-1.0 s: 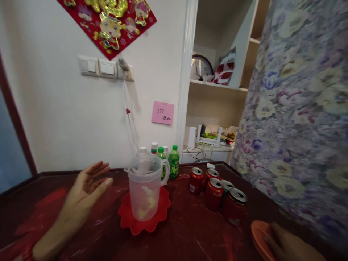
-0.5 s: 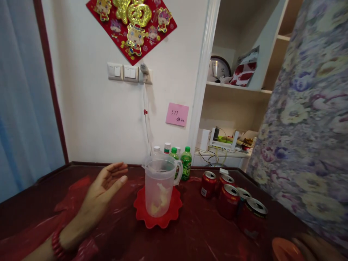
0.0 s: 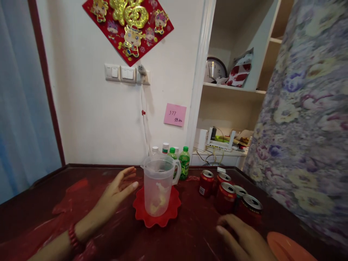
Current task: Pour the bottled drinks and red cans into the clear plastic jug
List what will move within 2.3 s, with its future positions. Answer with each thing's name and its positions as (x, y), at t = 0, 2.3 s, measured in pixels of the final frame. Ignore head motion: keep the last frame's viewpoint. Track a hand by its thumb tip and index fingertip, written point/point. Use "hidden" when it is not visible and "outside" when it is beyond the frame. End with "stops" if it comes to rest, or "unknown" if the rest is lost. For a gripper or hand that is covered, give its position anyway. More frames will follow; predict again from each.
left hand: (137, 180)/(135, 168) (129, 181)/(125, 151)
right hand: (221, 226)/(216, 230) (148, 195)/(148, 165)

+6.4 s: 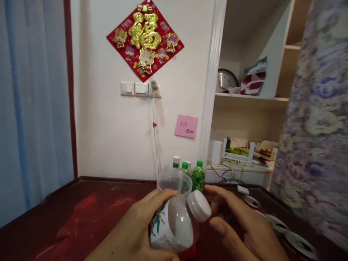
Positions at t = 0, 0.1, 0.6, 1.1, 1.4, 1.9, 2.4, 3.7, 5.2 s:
clear bottle with white label: (171, 225) (174, 228) (172, 226) (171, 226) (171, 227) (147, 183) (142, 168) (157, 160) (127, 187)
wide white bottle cap: (199, 206) (205, 213) (203, 215) (204, 217) (204, 216) (220, 197) (224, 193) (211, 195) (144, 172)
left hand: outside/(185, 199) outside/(188, 200) outside/(186, 198) outside/(184, 201) outside/(184, 201) (153, 199)/(154, 165) (137, 172)/(159, 162) (159, 163)/(173, 163) (126, 201)/(130, 172)
right hand: (209, 218)/(202, 191) (200, 220)/(197, 202) (208, 232)/(195, 192) (207, 231)/(195, 198) (202, 225)/(194, 208) (218, 207)/(210, 180) (222, 200)/(214, 176) (214, 204)/(202, 180) (185, 235)/(185, 194)

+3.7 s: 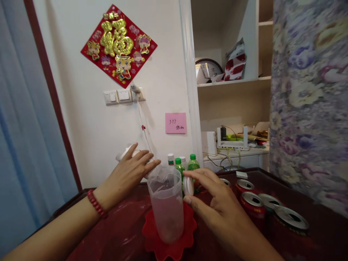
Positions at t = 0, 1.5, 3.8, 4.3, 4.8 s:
clear bottle with white label: (139, 162) (111, 193) stops
wide white bottle cap: (188, 186) (134, 176) (110, 174) stops
clear tea bottle with green and red neck band: (171, 162) (171, 162) (140, 169) (138, 191) (135, 237)
white tea bottle cap: (171, 157) (171, 157) (135, 148) (168, 220) (180, 202)
left hand: (145, 165)/(160, 162) (117, 205)/(118, 178) (146, 168)/(140, 161) unknown
right hand: (189, 195)/(179, 174) (162, 227)/(162, 190) (194, 182)/(190, 170) (159, 230)/(161, 220) (179, 213)/(166, 189)

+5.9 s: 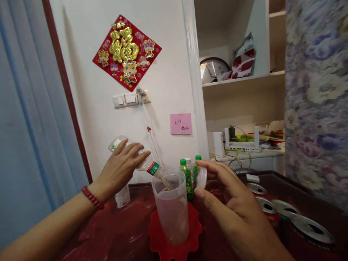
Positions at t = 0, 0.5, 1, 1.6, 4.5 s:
clear tea bottle with green and red neck band: (136, 157) (144, 152) (146, 175) (146, 194) (138, 176)
white tea bottle cap: (201, 179) (200, 179) (189, 184) (184, 194) (135, 166)
left hand: (131, 157)/(149, 153) (146, 157)/(161, 156) (149, 185)/(152, 162) (137, 193)/(155, 175) unknown
right hand: (198, 186)/(193, 164) (199, 187)/(193, 164) (189, 192)/(184, 171) (179, 200)/(176, 187) (206, 177)/(204, 162)

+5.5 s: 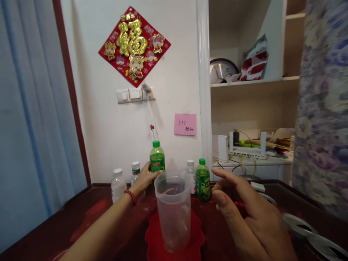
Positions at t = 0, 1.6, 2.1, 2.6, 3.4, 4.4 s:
green tea bottle: (157, 159) hidden (135, 209) (138, 170) (157, 161) (154, 166)
green bottle cap: (156, 144) (173, 229) (205, 189) (214, 184) (211, 183) (205, 182)
right hand: (217, 190)/(210, 173) (175, 250)/(165, 219) (206, 198)/(198, 183) (215, 191)/(210, 174) (216, 189)/(210, 174) (213, 190)/(207, 176)

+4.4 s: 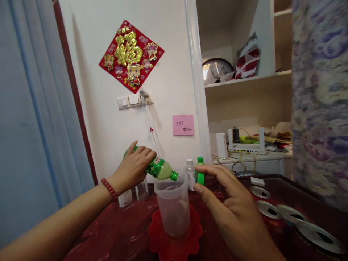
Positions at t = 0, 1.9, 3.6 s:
green tea bottle: (152, 165) (142, 202) (110, 194)
green bottle cap: (201, 178) (188, 209) (106, 175)
left hand: (141, 165)/(155, 158) (125, 199)/(139, 182) (108, 186)/(96, 185)
right hand: (199, 182)/(193, 170) (179, 192)/(175, 201) (221, 164)/(208, 173)

